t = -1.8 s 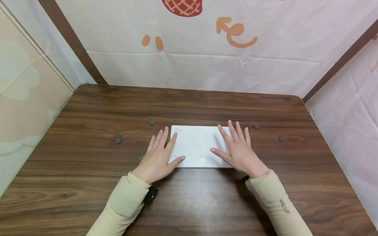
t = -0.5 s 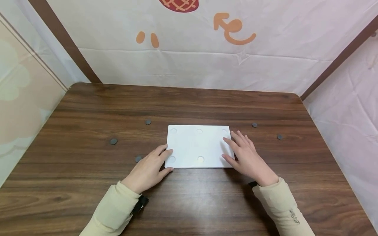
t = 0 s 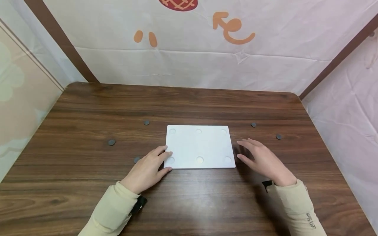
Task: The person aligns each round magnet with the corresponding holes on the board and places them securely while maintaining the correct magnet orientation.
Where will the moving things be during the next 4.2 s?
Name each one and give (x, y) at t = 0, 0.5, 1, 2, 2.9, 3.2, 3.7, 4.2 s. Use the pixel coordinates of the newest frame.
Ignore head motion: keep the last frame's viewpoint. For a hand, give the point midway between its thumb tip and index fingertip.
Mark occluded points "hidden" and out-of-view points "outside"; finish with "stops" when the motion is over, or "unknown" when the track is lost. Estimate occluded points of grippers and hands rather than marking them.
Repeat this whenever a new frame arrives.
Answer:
round dark gray magnet: hidden hidden hidden hidden (263, 168) (260, 166) (250, 159) (241, 156)
right hand: (230, 149) (237, 150) (245, 155) (254, 170) (254, 171) (252, 170) (242, 160) (233, 156)

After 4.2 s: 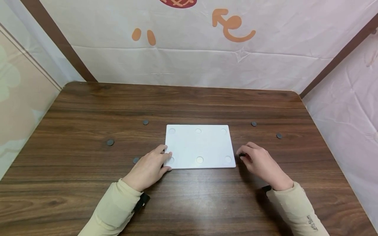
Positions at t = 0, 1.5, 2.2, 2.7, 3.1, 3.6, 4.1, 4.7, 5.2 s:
round dark gray magnet: (241, 155) (229, 158) (228, 159) stops
right hand: (233, 156) (223, 157) (222, 158) (221, 159) (220, 159) (223, 154) (229, 146) (236, 136) (239, 129)

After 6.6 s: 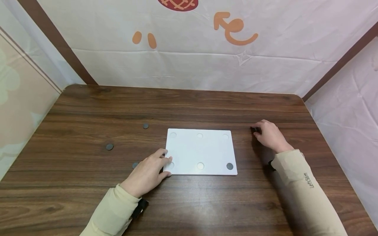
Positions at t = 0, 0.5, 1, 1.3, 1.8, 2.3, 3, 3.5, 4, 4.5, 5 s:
round dark gray magnet: (255, 130) (254, 129) (252, 130) (251, 131) (247, 131) (242, 131) (233, 133) (228, 135) (225, 136) stops
right hand: (246, 129) (246, 130) (244, 131) (243, 131) (240, 131) (234, 132) (224, 134) (219, 137) stops

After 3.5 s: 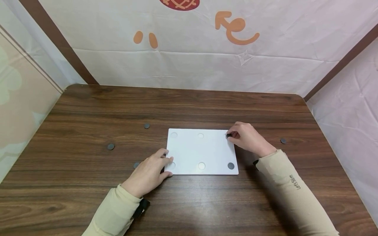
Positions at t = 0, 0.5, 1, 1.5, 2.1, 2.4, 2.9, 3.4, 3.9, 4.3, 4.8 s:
round dark gray magnet: (283, 141) (283, 141) (283, 141) (283, 141) (283, 141) (283, 141) (283, 140) (283, 140) (279, 139) (275, 139) (274, 140)
right hand: (221, 137) (219, 136) (219, 136) (221, 137) (240, 136) (252, 137) (263, 136) (270, 140) (268, 140) (266, 140) (265, 141)

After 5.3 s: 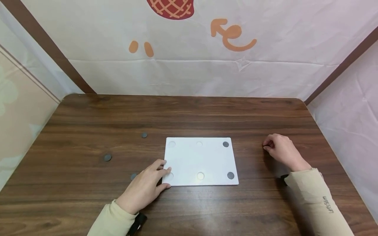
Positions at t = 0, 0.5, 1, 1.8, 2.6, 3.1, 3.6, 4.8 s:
round dark gray magnet: (266, 146) (257, 145) (247, 144) (235, 144) (222, 145) (216, 145) (211, 144) (200, 144)
right hand: (257, 147) (249, 146) (238, 145) (225, 146) (215, 144) (210, 143) (204, 142) (193, 141)

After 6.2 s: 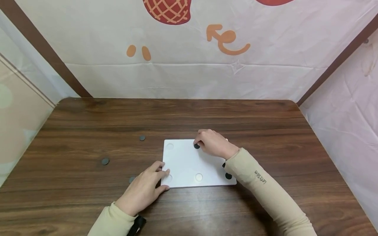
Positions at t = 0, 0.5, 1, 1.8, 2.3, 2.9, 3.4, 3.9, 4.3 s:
right hand: (189, 144) (190, 144) (191, 146) (200, 147) (206, 155) (213, 171) (215, 176) stops

